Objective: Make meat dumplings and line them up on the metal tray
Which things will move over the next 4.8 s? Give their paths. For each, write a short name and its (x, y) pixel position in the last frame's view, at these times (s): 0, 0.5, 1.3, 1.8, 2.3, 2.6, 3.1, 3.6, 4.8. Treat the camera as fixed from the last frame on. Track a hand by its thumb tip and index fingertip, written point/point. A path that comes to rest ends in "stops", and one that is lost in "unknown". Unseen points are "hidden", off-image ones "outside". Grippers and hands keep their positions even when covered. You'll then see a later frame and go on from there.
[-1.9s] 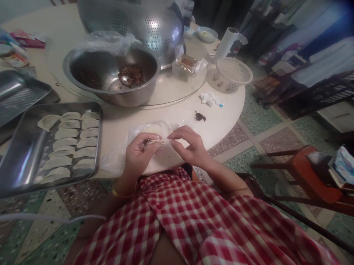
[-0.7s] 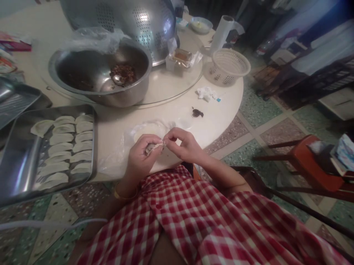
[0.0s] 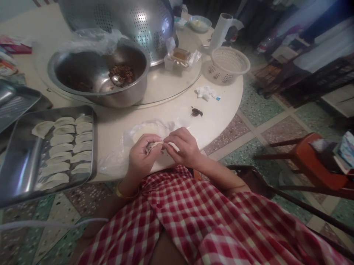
folded dumpling: (157, 146) (159, 146) (161, 148) (173, 154) (173, 153) (173, 152) (175, 153) (176, 155) (174, 151)
left hand: (160, 144)/(161, 143) (161, 144)/(162, 143) (166, 146)/(167, 145) (175, 154)/(175, 154) (178, 155)/(180, 154) (177, 153)/(180, 146) (174, 152)/(175, 151) (176, 153)/(177, 152) (166, 153)/(166, 145)
right hand: (165, 145)/(162, 145) (165, 144)/(165, 145) (180, 129)/(167, 130) (173, 128)/(155, 131) (174, 132)/(161, 130) (176, 131)/(162, 128) (177, 131)/(161, 126) (176, 132)/(162, 127) (183, 129)/(167, 124)

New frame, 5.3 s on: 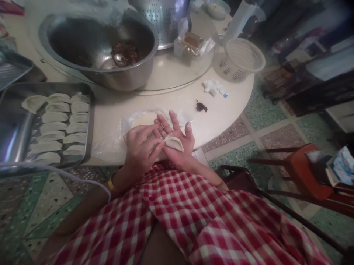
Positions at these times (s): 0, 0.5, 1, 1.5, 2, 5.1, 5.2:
folded dumpling: (174, 144) (170, 145) (167, 146) (165, 146) (162, 149) (169, 156) (169, 156)
left hand: (162, 142)/(161, 143) (159, 143)/(158, 139) (157, 144)/(156, 138) (156, 144)/(156, 141) (158, 146)/(159, 140) (167, 153)/(169, 151) (165, 152)/(171, 153)
right hand: (187, 120)/(169, 111) (183, 122)/(165, 113) (177, 122)/(161, 116) (173, 124)/(158, 118) (167, 126)/(151, 122) (169, 130)/(151, 128) (169, 129)/(149, 127)

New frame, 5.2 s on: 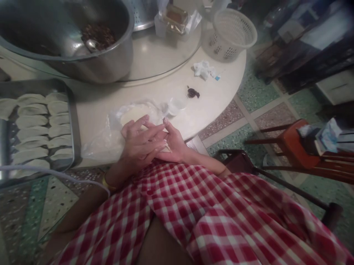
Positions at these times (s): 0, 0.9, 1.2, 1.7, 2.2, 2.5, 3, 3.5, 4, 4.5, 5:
folded dumpling: (164, 147) (161, 146) (160, 145) (156, 143) (144, 148) (108, 151) outside outside stops
left hand: (160, 145)/(166, 144) (153, 146)/(158, 135) (153, 147)/(155, 133) (141, 146)/(146, 137) (139, 150)/(141, 141) (92, 156)/(101, 150) outside outside outside outside (125, 117)/(126, 110)
right hand: (161, 121)/(139, 121) (164, 115)/(139, 117) (164, 115)/(139, 115) (162, 113)/(140, 112) (140, 120)/(117, 123) (110, 120)/(82, 128) (122, 109)/(98, 113) (131, 104)/(108, 108) (132, 106)/(112, 109) (148, 105)/(129, 106) (168, 122)/(163, 119)

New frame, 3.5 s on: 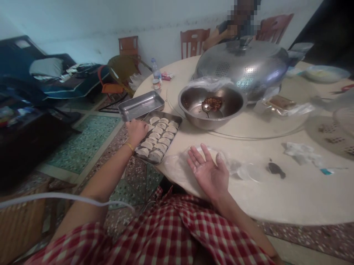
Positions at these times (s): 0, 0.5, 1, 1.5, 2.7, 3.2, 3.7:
round dumpling wrapper: hidden hidden hidden (207, 160) (212, 158) (206, 159) (213, 150)
left hand: (147, 126)/(146, 128) (148, 125)/(147, 127) (146, 123)/(145, 123) (203, 153)/(205, 148) (205, 158)/(204, 159) (192, 139)/(203, 139) (197, 132)/(221, 138)
right hand: (217, 151)/(202, 146) (217, 152)/(203, 147) (231, 159)/(215, 151) (240, 182)/(235, 176) (220, 170)/(219, 162) (214, 159)/(211, 149) (221, 137)/(217, 130)

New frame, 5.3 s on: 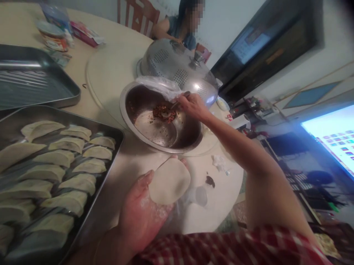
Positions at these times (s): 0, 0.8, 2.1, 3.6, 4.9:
round dumpling wrapper: (169, 181) (168, 181) (169, 182) (164, 178) (166, 175)
metal spoon: (170, 109) (161, 111) (152, 108) (156, 95) (193, 192)
right hand: (176, 97)/(173, 104) (165, 100)/(163, 106) (162, 98)/(158, 101) (181, 100)/(177, 99) (214, 225)/(202, 216)

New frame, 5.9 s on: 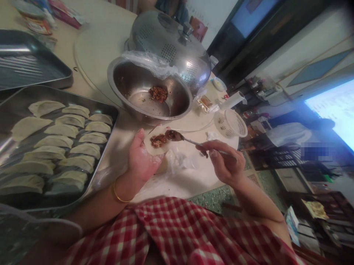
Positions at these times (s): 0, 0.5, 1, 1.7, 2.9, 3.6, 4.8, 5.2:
round dumpling wrapper: (158, 141) (158, 141) (158, 141) (157, 141) (158, 140) (157, 141) (158, 141) (169, 150)
metal spoon: (185, 140) (180, 135) (178, 138) (178, 147) (169, 148) (174, 148) (171, 88) (171, 88)
left hand: (144, 130)/(161, 125) (147, 131)/(161, 125) (146, 130)/(162, 126) (145, 129)/(161, 127) (144, 129)/(163, 125) (142, 129)/(160, 124) (143, 131)/(161, 126) (157, 137)/(174, 133)
right hand: (211, 153)/(202, 148) (204, 154)/(195, 147) (199, 160)/(190, 154) (205, 164)/(196, 159) (189, 170)/(179, 166) (198, 157)/(191, 153) (188, 72)/(190, 68) (208, 170)/(198, 158)

